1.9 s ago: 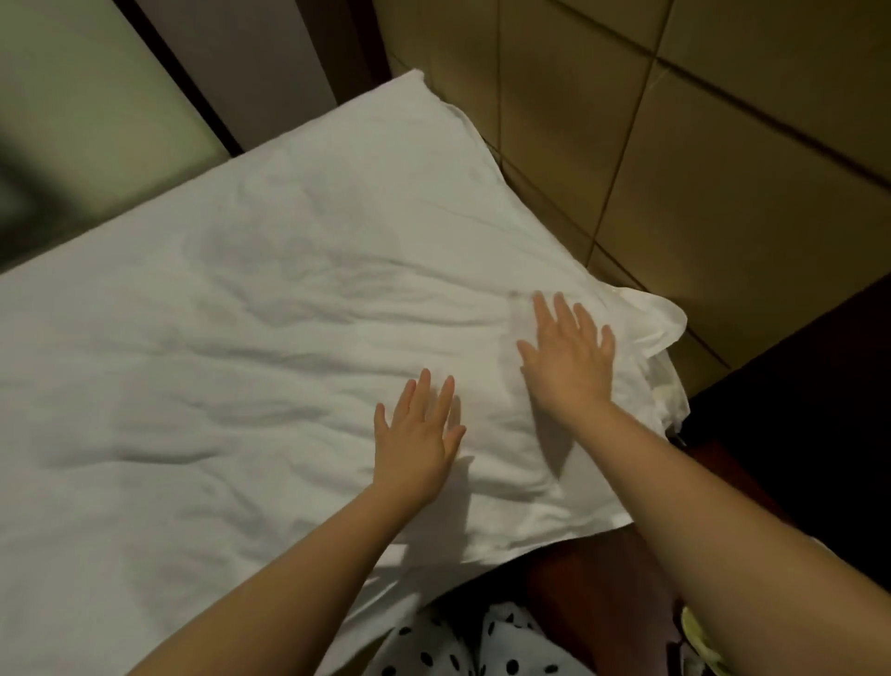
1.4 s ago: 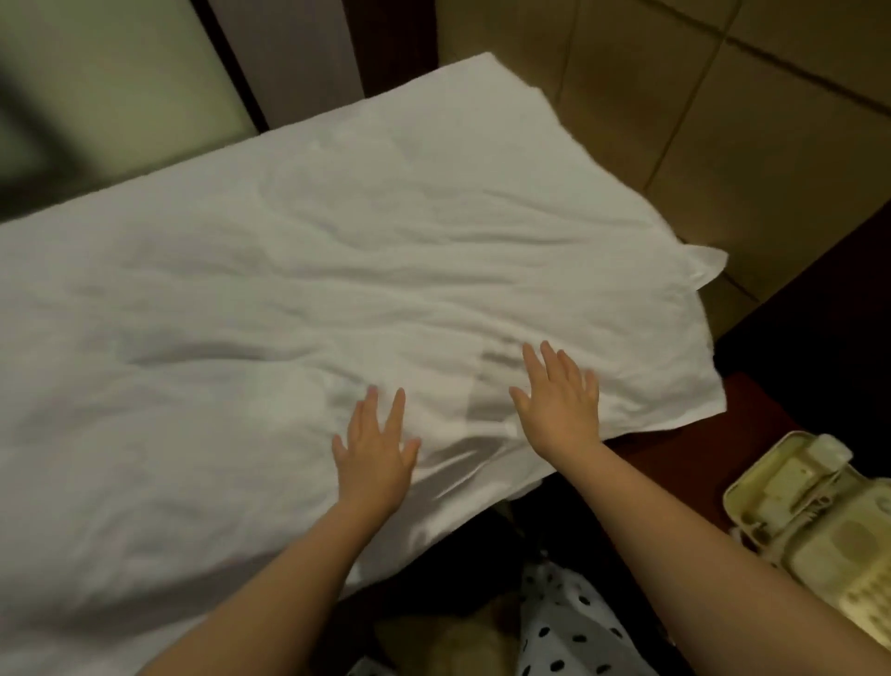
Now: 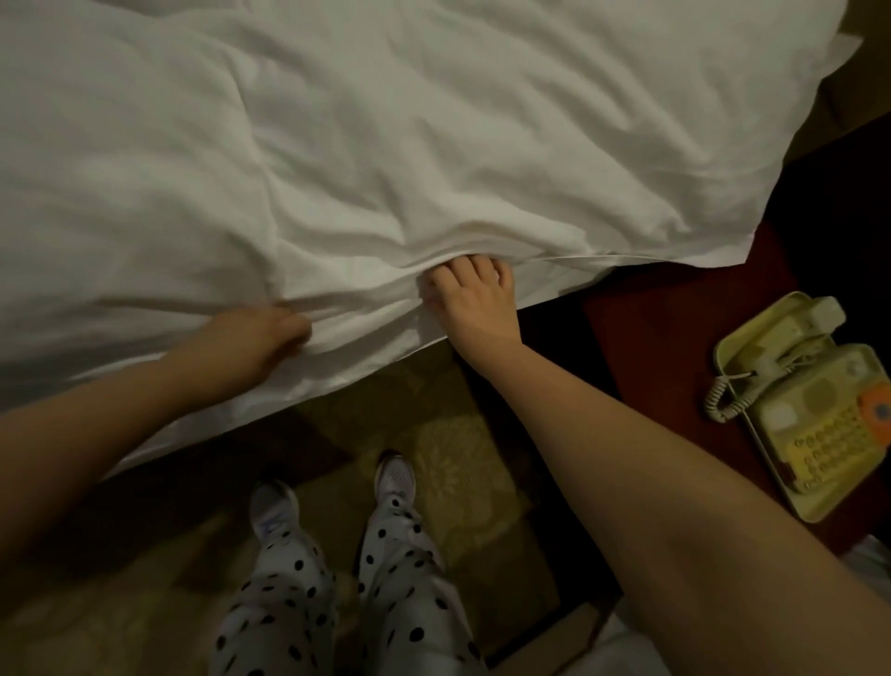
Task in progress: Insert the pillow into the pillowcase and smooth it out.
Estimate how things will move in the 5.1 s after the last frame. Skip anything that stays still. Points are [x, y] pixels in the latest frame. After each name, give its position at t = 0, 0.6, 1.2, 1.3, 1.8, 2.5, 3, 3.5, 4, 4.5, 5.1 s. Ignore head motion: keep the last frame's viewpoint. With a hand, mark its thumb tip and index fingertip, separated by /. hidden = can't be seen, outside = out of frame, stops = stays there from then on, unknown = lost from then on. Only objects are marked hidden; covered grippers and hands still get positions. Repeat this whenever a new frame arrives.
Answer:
white duvet in its cover: [362, 160] [332, 174] [191, 174] [137, 161] outside [11, 184] [49, 209] [34, 233] [88, 228] [105, 254] [137, 255]
left hand: [298, 342]/[289, 349] [294, 418]/[295, 416] [189, 448]/[193, 398] [120, 454]/[124, 401] outside outside outside outside outside outside outside
right hand: [435, 303]/[437, 278] [433, 363]/[425, 334] [307, 413]/[286, 389] [249, 420]/[229, 390] outside outside outside outside outside [39, 504]/[39, 488] [122, 478]/[114, 458]

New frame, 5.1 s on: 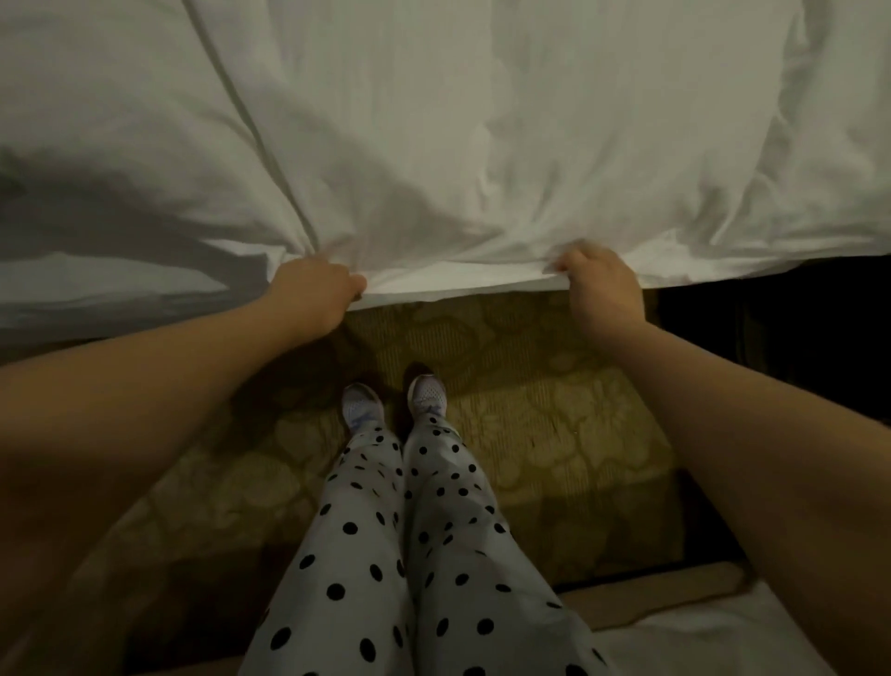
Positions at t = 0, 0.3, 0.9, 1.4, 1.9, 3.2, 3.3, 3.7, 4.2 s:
white duvet in its cover: [445, 132] [459, 135] outside outside outside [60, 133] [91, 144] [118, 162] [102, 178]
left hand: [353, 284]/[352, 285] [348, 295]/[347, 291] [164, 277]/[169, 260] outside outside [57, 335]/[76, 288] [54, 332]/[72, 283] [27, 301]/[34, 287] outside
right hand: [577, 276]/[561, 262] [555, 300]/[548, 276] [260, 226]/[239, 216] [3, 181]/outside [65, 191]/[50, 114] [186, 322]/[168, 262] [195, 317]/[186, 263] [231, 312]/[212, 258] [235, 310]/[229, 302]

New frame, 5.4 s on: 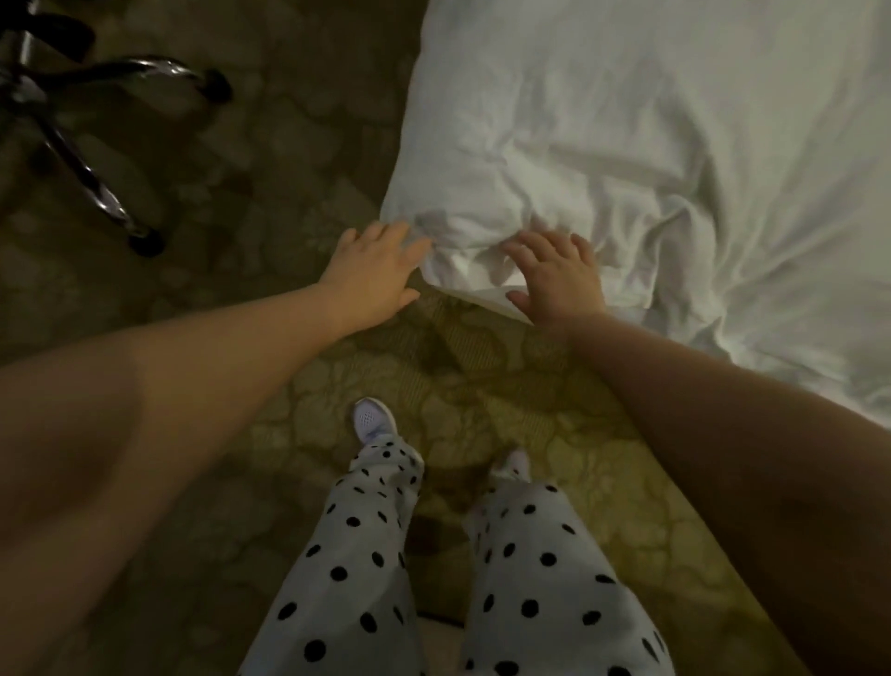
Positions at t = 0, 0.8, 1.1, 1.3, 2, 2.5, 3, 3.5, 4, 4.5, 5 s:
white duvet in its cover: [668, 153] [630, 144] [577, 90] [555, 117] [556, 135] outside outside outside outside outside outside
left hand: [421, 286]/[428, 230] [422, 166]/[427, 172] [389, 90]/[381, 107] [328, 175]/[340, 176] [384, 253]/[387, 246] [437, 136]/[463, 160] [418, 76]/[456, 107] outside outside outside outside
right hand: [511, 292]/[507, 240] [431, 160]/[427, 160] [426, 112]/[434, 128] [408, 228]/[415, 212] [451, 211]/[452, 211] [476, 110]/[472, 107] [518, 64]/[512, 65] [510, 76]/[507, 64] outside outside outside

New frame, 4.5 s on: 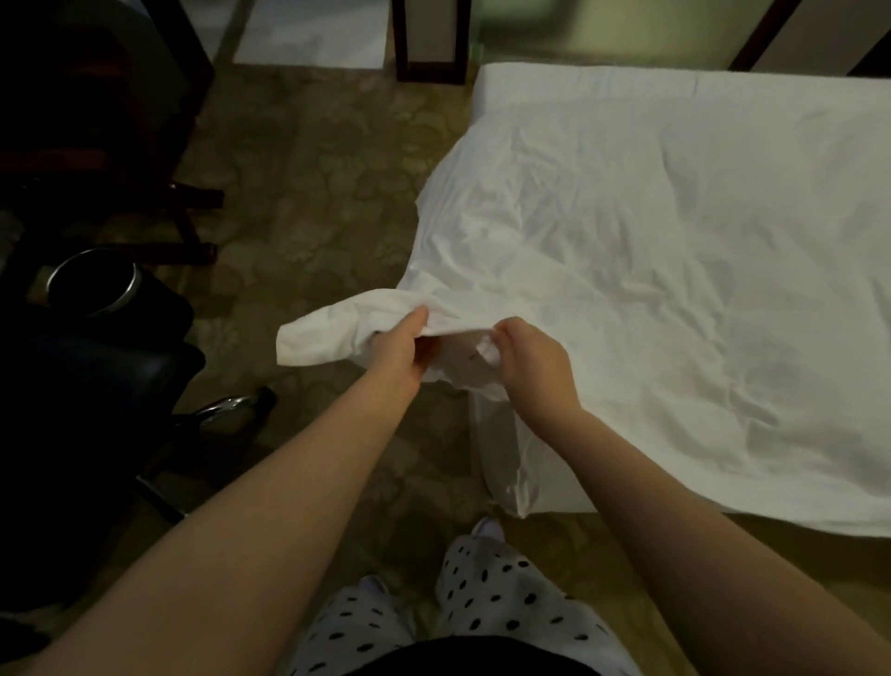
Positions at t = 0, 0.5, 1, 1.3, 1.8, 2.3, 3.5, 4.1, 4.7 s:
white duvet in its cover: [682, 286] [670, 264] [637, 280] [623, 316] [569, 385] [575, 381] [605, 214] [654, 197] [557, 161]
left hand: [431, 304]/[406, 313] [425, 303]/[403, 314] [446, 336]/[426, 334] [490, 395]/[487, 396] [462, 400]/[458, 394] [413, 395]/[406, 402] [496, 381]/[466, 370] [527, 335]/[502, 351] [509, 323]/[474, 318]
right hand: [496, 324]/[493, 332] [507, 304]/[501, 315] [522, 415]/[521, 412] [536, 495]/[547, 501] [526, 489]/[532, 495] [529, 495]/[522, 489] [534, 353]/[530, 330] [471, 353]/[472, 354] [421, 329]/[394, 314]

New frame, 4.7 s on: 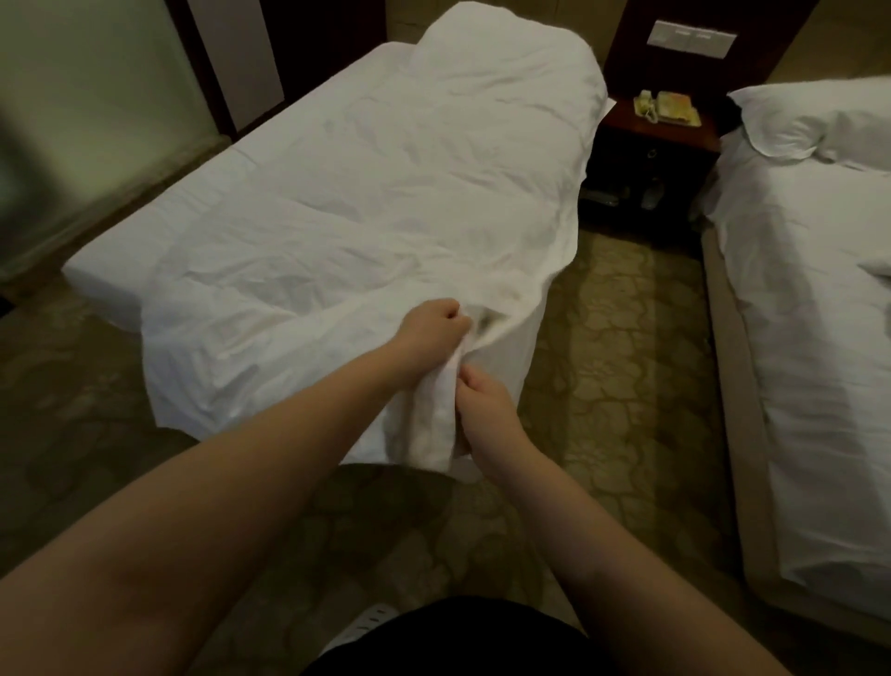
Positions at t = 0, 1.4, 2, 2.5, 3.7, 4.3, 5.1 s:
white duvet in its cover: [404, 223] [363, 217] [366, 208] [413, 193] [276, 173] [256, 194] [243, 156]
left hand: [459, 316]/[455, 329] [401, 334]/[425, 312] [401, 356]/[416, 324] [430, 338]/[436, 317] [395, 341]/[394, 323] [365, 378]/[347, 352] [345, 349]/[316, 351]
right hand: [445, 366]/[426, 379] [436, 307]/[411, 302] [437, 306]/[416, 298] [458, 303]/[445, 301] [328, 341]/[374, 337] [336, 376]/[359, 368] [315, 375]/[343, 368]

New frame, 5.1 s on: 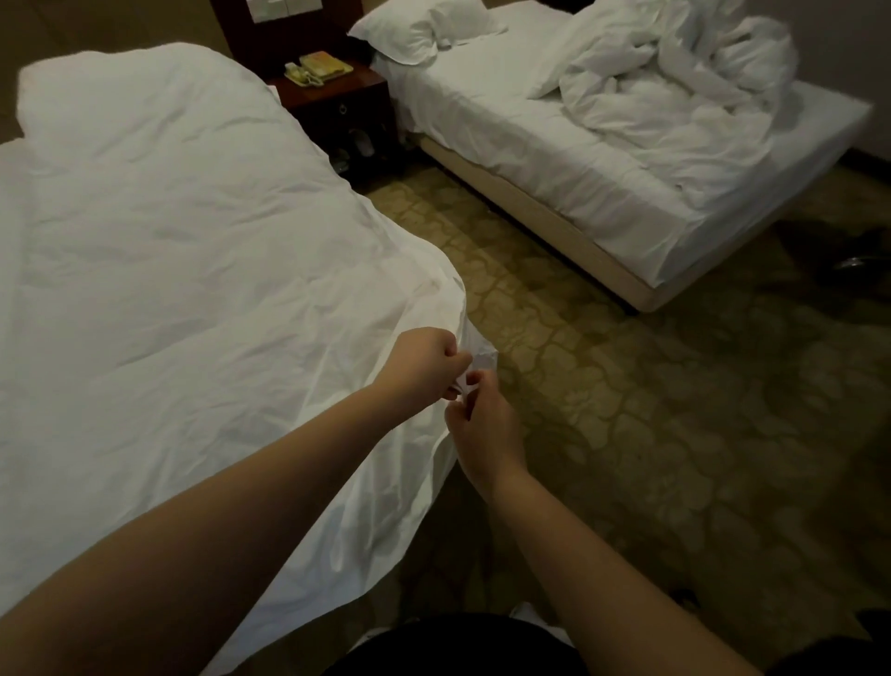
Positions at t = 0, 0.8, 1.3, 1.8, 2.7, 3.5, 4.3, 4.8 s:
white duvet in its cover: [202, 293] [197, 310] [176, 295] [185, 283] [181, 292] [190, 392] [224, 390] [216, 378]
left hand: [465, 350]/[454, 370] [454, 387]/[441, 395] [442, 384]/[431, 387] [448, 376]/[440, 377] [491, 371]/[478, 365] [392, 466]/[403, 458] [347, 483]/[356, 491] [281, 490]/[287, 507]
right hand: [454, 397]/[460, 374] [451, 415]/[447, 419] [426, 416]/[442, 407] [424, 406]/[437, 414] [436, 418]/[432, 453] [442, 356]/[445, 351] [520, 342]/[512, 339] [560, 330]/[562, 325]

